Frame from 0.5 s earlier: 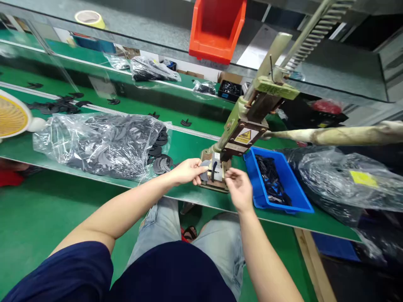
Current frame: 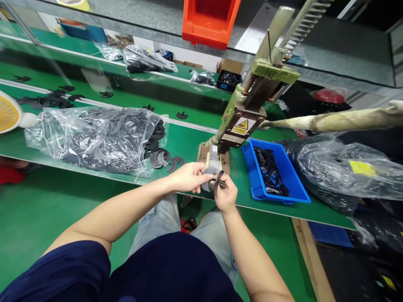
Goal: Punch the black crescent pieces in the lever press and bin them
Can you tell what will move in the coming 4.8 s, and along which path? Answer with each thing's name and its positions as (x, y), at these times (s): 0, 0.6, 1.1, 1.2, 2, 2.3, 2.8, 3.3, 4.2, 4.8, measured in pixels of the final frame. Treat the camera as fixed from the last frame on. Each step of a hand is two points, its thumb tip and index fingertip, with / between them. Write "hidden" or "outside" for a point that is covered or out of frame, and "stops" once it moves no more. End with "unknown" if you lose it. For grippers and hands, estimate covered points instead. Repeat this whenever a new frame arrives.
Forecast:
black crescent assembly: (214, 180) (217, 176) (214, 182) (215, 182) (209, 117) (214, 128) (215, 127) (217, 121) (217, 121) hidden
left hand: (217, 177)/(206, 179) (214, 175)/(206, 174) (217, 178)/(202, 183) (218, 178)/(204, 179) (207, 119)/(206, 114) (199, 135)/(200, 131) (212, 135)/(212, 135) unknown
right hand: (211, 182)/(213, 180) (216, 184)/(215, 181) (216, 190)/(214, 184) (218, 190)/(216, 183) (238, 181)/(237, 178) (238, 181)/(236, 178) (235, 180)/(233, 179) (235, 179)/(234, 178) (262, 183)/(265, 177) (280, 176)/(279, 171)

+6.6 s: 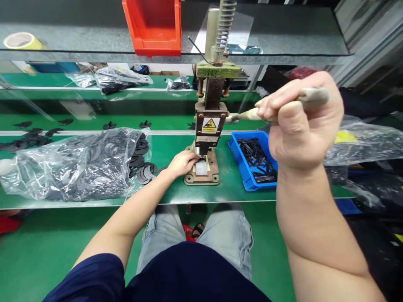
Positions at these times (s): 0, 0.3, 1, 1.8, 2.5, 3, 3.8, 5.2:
tape-wrapped press lever: (271, 109) (268, 127) (240, 151) (238, 148) (240, 150) (240, 149) (238, 148) (236, 148)
black crescent piece: (165, 173) (165, 173) (165, 173) (162, 177) (193, 162) (197, 159) stops
black crescent piece: hidden hidden hidden hidden hidden hidden (158, 175) (192, 156)
left hand: (197, 160)/(200, 160) (196, 160)/(200, 161) (175, 155)/(178, 153) (171, 164)/(176, 163) (197, 156)/(190, 159) (200, 159)/(197, 159) (163, 179)/(157, 173) (196, 157)/(190, 158)
right hand: (285, 109)/(279, 106) (263, 131)/(262, 134) (233, 177)/(238, 183) (233, 175)/(238, 182) stops

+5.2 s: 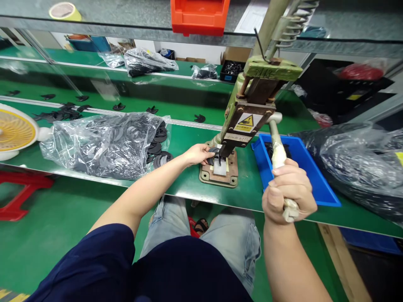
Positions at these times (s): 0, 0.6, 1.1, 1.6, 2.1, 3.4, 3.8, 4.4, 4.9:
tape-wrapped press lever: (279, 155) (278, 154) (361, 112) stops
black crescent piece: (219, 160) (219, 160) (218, 162) (223, 185) (219, 188) hidden hidden hidden hidden
black crescent piece: (213, 153) (213, 154) (209, 159) (213, 182) (215, 189) hidden hidden hidden hidden
thin black plastic strip: hidden hidden (221, 162) (227, 187) (223, 184) hidden hidden hidden hidden
left hand: (217, 155)/(210, 155) (218, 156)/(210, 155) (216, 158)/(206, 159) (225, 180)/(211, 181) (218, 177)/(212, 177) (199, 168)/(196, 173) (200, 171)/(195, 175) (201, 180)/(194, 178) (201, 178)/(194, 177)
right hand: (272, 186)/(273, 195) (273, 187)/(273, 196) (285, 150)/(302, 135) (218, 185)/(219, 184) (221, 192)/(218, 186) unknown

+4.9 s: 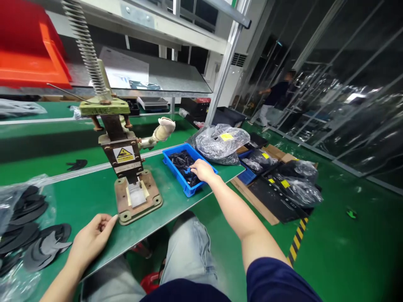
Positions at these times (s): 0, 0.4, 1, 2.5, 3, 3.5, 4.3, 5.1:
tape-wrapped press lever: (157, 134) (157, 134) (157, 134) (149, 163) (151, 162) (151, 162) (154, 164) (155, 162)
thin black plastic strip: hidden (173, 193) (147, 223) hidden hidden hidden hidden hidden
black crescent piece: hidden hidden hidden hidden (49, 229) (74, 218) (114, 193) (126, 185)
left hand: (117, 218)/(111, 222) (122, 220)/(120, 219) (140, 231)/(142, 221) (105, 200)/(111, 193) (46, 249)/(64, 223) (72, 223)/(79, 214) (119, 188)/(110, 190) (135, 184)/(122, 183)
right hand: (189, 169)/(190, 166) (174, 196)/(171, 190) (148, 227)/(147, 221) (155, 189)/(159, 194) (154, 188)/(164, 191) (155, 188)/(163, 191) stops

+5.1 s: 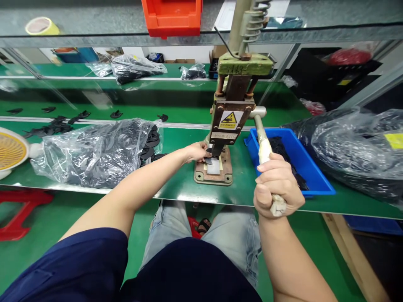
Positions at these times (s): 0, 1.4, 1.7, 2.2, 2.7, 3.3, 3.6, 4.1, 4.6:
tape-wrapped press lever: (264, 149) (261, 148) (260, 148) (260, 149) (262, 149) (318, 85) (329, 97) stops
thin black plastic strip: hidden hidden hidden hidden hidden (209, 159) (206, 174) (213, 186) (212, 188)
black crescent piece: (208, 155) (210, 157) (210, 157) (210, 157) (210, 157) (207, 158) (202, 172) (206, 185) (206, 190)
black crescent piece: hidden (171, 157) (192, 159) (204, 152) (204, 153) (200, 157) (193, 172) (199, 183) (198, 189)
left hand: (215, 158)/(206, 152) (167, 160)/(172, 156) (194, 157)/(194, 152) (208, 155)/(203, 155) (209, 156)/(201, 155) (206, 156)/(197, 158) (200, 170)/(190, 172) (207, 181)/(195, 182) (204, 181)/(199, 178)
right hand: (257, 183)/(259, 191) (254, 180)/(259, 189) (254, 181)/(258, 190) (256, 182)/(260, 191) (257, 182)/(260, 190) (314, 124)/(362, 83) (214, 177)/(218, 168) (206, 186)/(206, 183) (211, 193)/(208, 188)

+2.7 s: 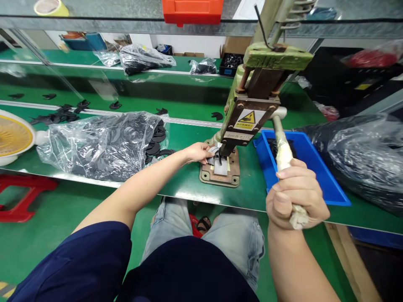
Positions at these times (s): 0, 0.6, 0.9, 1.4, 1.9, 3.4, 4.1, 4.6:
tape-wrapped press lever: (285, 155) (383, 84) (400, 100) stops
thin black plastic strip: hidden (218, 159) (215, 176) (222, 189) (221, 191) (224, 197) (266, 155) hidden
black crescent piece: (220, 158) (216, 158) (212, 174) (216, 188) (215, 193) (219, 195) (259, 154) hidden
black crescent piece: (213, 153) (208, 156) (202, 173) (207, 184) (207, 190) (215, 195) (257, 155) hidden
left hand: (218, 156)/(209, 154) (215, 156)/(205, 157) (210, 172)/(199, 172) (218, 183)/(204, 183) (214, 183)/(208, 179) (221, 188)/(210, 191) (205, 172)/(201, 176) (203, 179)/(201, 183)
right hand: (277, 191)/(279, 200) (371, 132)/outside (224, 179)/(228, 170) (214, 188)/(214, 185) (220, 195)/(217, 190) (222, 201)/(221, 198) (269, 156)/(264, 155) (278, 104)/(284, 105)

